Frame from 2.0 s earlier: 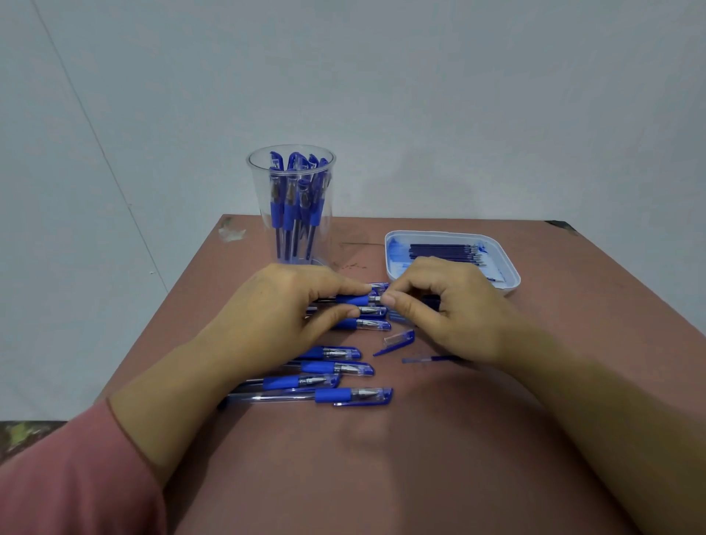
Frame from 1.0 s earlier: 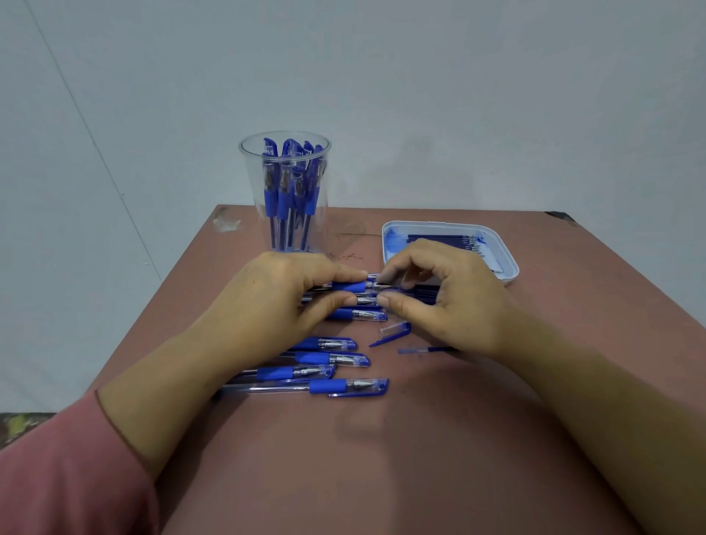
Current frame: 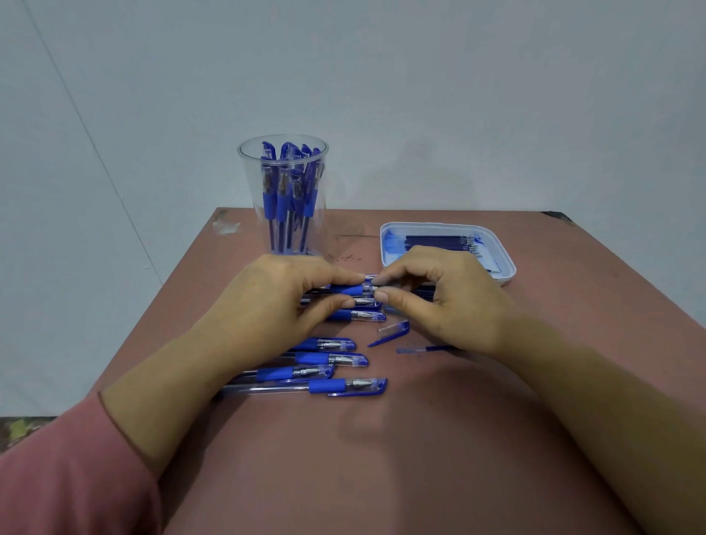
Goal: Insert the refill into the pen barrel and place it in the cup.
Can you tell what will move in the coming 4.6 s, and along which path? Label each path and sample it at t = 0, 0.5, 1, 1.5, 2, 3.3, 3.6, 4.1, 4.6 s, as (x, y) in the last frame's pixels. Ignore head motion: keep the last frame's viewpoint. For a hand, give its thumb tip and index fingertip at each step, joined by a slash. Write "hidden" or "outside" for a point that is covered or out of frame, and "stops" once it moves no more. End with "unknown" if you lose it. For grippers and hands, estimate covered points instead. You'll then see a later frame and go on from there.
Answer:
clear pen barrel with blue grip: (334, 290) (333, 289) (320, 282) (325, 288) (332, 289) (321, 280) stops
silver pen tip cone: (373, 290) (372, 288) (403, 290) (393, 320) stops
blue ink refill: hidden hidden (357, 279) (368, 285) (372, 288) (438, 292) (443, 315) stops
left hand: (354, 297)/(366, 272) (351, 298)/(366, 272) (340, 286)/(351, 263) (342, 295)/(356, 270) (351, 298)/(367, 272) (336, 285)/(347, 264) (338, 290)/(352, 268) stops
right hand: (375, 292)/(370, 284) (373, 289)/(370, 280) (404, 290)/(397, 288) (396, 312)/(378, 314) (373, 293)/(364, 284) (453, 292)/(448, 292) (451, 284)/(444, 274) (440, 262)/(436, 259) (435, 265)/(434, 262)

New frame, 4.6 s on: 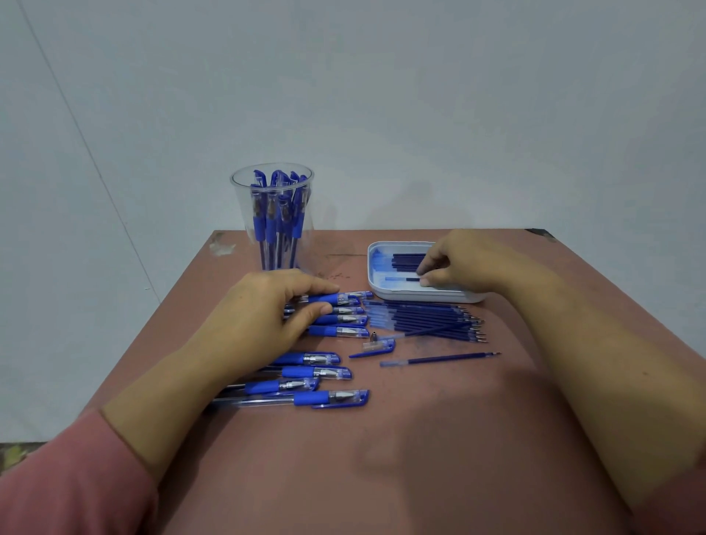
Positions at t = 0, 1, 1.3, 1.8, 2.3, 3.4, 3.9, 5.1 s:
silver pen tip cone: (373, 336) (373, 336) (373, 336) (373, 336) (373, 336) (372, 333) (368, 290) (355, 298)
blue ink refill: (426, 280) (400, 307) (401, 312) (386, 299) (375, 294) (348, 293) (351, 292) hidden
right hand: (420, 281)/(419, 278) (389, 309)/(383, 299) (382, 317)/(375, 305) (366, 308)/(353, 293) (377, 305)/(364, 286) (363, 331)/(368, 329) (371, 291)/(366, 284) (356, 297)/(352, 294)

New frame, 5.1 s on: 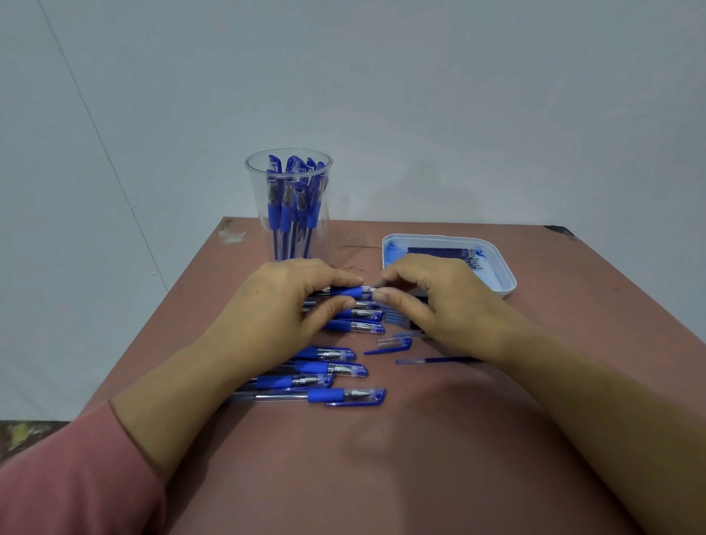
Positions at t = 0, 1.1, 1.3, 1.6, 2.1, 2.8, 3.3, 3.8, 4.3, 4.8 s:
clear pen barrel with blue grip: (333, 292) (335, 293) (335, 294) (329, 289) (327, 288) (337, 296) (363, 275) (402, 187) (319, 130) (310, 215)
clear pen cap with blue clip: (390, 345) (390, 345) (390, 345) (385, 346) (392, 316) (378, 293) (412, 271) (468, 182) (360, 106) (317, 170)
left hand: (352, 299)/(363, 275) (352, 299)/(363, 274) (350, 303)/(362, 278) (344, 299)/(354, 276) (341, 296)/(353, 273) (350, 303)/(362, 284) (345, 309)/(324, 246) (335, 371)/(318, 296) (333, 365)/(319, 295) (331, 363)/(319, 293)
right hand: (373, 292)/(370, 289) (373, 297)/(368, 288) (374, 304)/(370, 290) (387, 347)/(385, 329) (392, 324)/(389, 316) (373, 298)/(366, 288) (400, 275)/(397, 270) (458, 183)/(457, 170) (355, 104)/(377, 85) (325, 170)/(321, 170)

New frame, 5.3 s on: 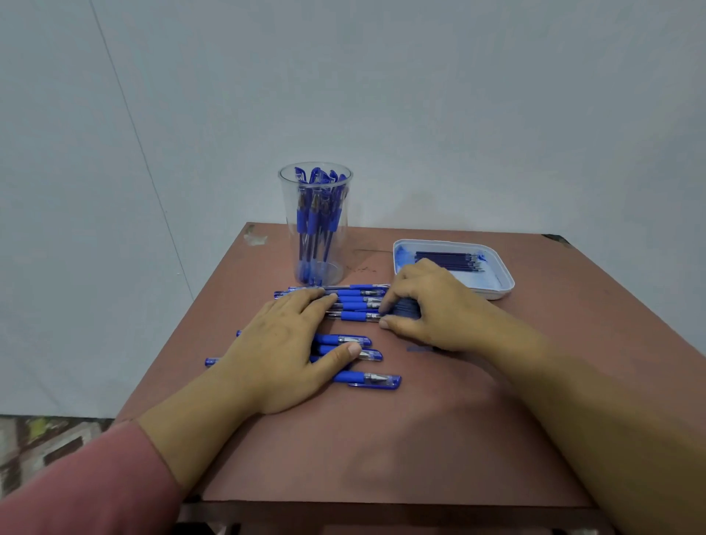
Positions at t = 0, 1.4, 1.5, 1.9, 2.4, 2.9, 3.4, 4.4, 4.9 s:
clear pen barrel with blue grip: (341, 315) (362, 283) (366, 282) (361, 284) (342, 278) (348, 284) stops
clear pen cap with blue clip: (379, 317) (393, 279) (393, 278) (402, 274) (387, 330) stops
left hand: (356, 344)/(340, 290) (365, 281)/(381, 267) (371, 281)/(386, 266) (371, 280)/(392, 263) (359, 285)/(364, 266) (360, 293)/(373, 271) stops
right hand: (377, 322)/(376, 311) (395, 277)/(389, 272) (399, 275)/(393, 271) (413, 267)/(412, 266) (384, 324)/(388, 321) (387, 274)/(384, 289) (382, 282)/(378, 279) (377, 284)/(374, 269) (381, 280)/(377, 280)

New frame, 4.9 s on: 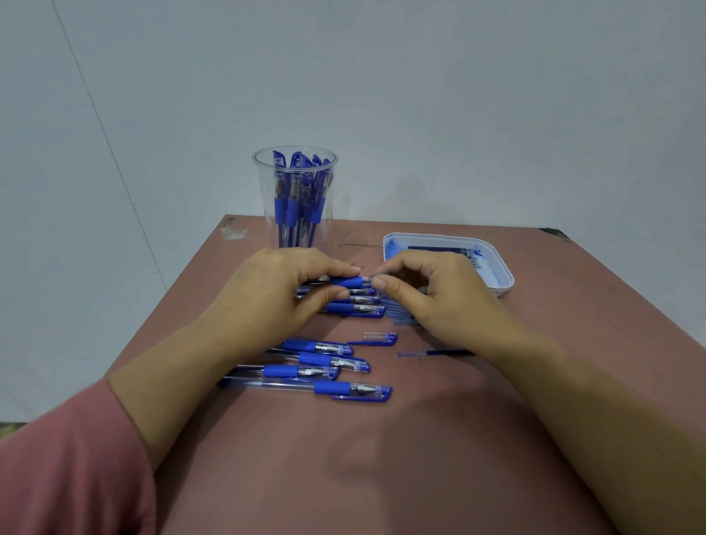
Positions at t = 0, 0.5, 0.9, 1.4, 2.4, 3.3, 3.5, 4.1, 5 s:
clear pen barrel with blue grip: (333, 282) (316, 274) (311, 273) (327, 279) (330, 282) (325, 280) stops
silver pen tip cone: (372, 281) (394, 273) (372, 323) stops
blue ink refill: hidden (359, 271) (354, 269) (372, 276) (377, 280) (439, 303) (438, 307) (438, 307) hidden
blue ink refill: hidden hidden hidden hidden hidden (442, 263) (442, 263) (438, 265) (424, 285)
left hand: (346, 290)/(360, 265) (329, 280)/(341, 259) (323, 278)/(335, 260) (340, 286)/(352, 266) (348, 288)/(356, 266) (345, 286)/(350, 266) (338, 287)/(347, 263) (338, 285)/(346, 266) (335, 281)/(344, 260)
right hand: (369, 278)/(365, 278) (391, 274)/(385, 270) (370, 320)/(357, 323) (378, 289)/(370, 259) (392, 282)/(377, 271) (448, 311)/(440, 301) (452, 275)/(446, 262) (439, 266)/(433, 262) (422, 293)/(415, 283)

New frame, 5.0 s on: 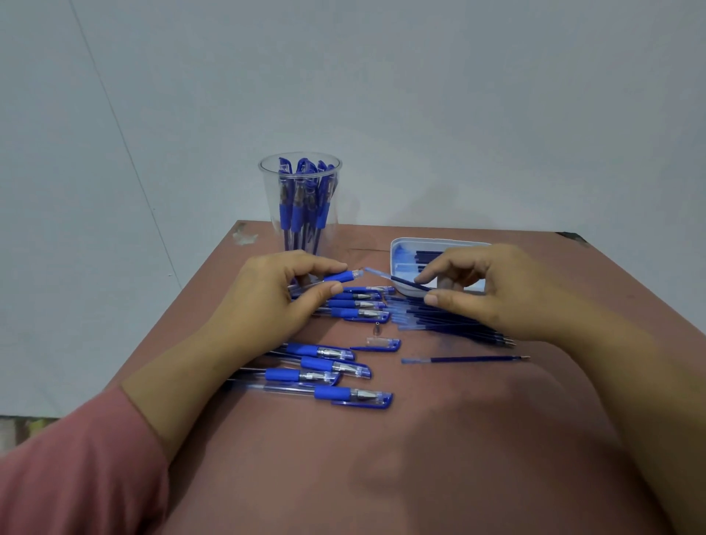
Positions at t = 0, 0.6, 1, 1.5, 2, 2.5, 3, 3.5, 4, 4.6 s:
silver pen tip cone: (376, 330) (376, 330) (376, 330) (376, 330) (376, 330) (376, 330) (394, 279) (380, 284) stops
blue ink refill: (427, 290) (423, 285) (422, 289) (398, 285) (377, 284) (362, 279) (361, 276) hidden hidden hidden
left hand: (339, 285)/(348, 264) (338, 278)/(347, 259) (338, 281)/(349, 261) (350, 295)/(360, 273) (348, 294)/(359, 272) (337, 286)/(346, 265) (335, 285)/(346, 264) (348, 294)/(360, 272) stops
right hand: (426, 298)/(418, 288) (420, 294)/(415, 282) (421, 296)/(413, 290) (399, 293)/(393, 272) (402, 288)/(401, 278) (389, 313)/(374, 300) (397, 283)/(390, 277) (381, 291)/(376, 281) stops

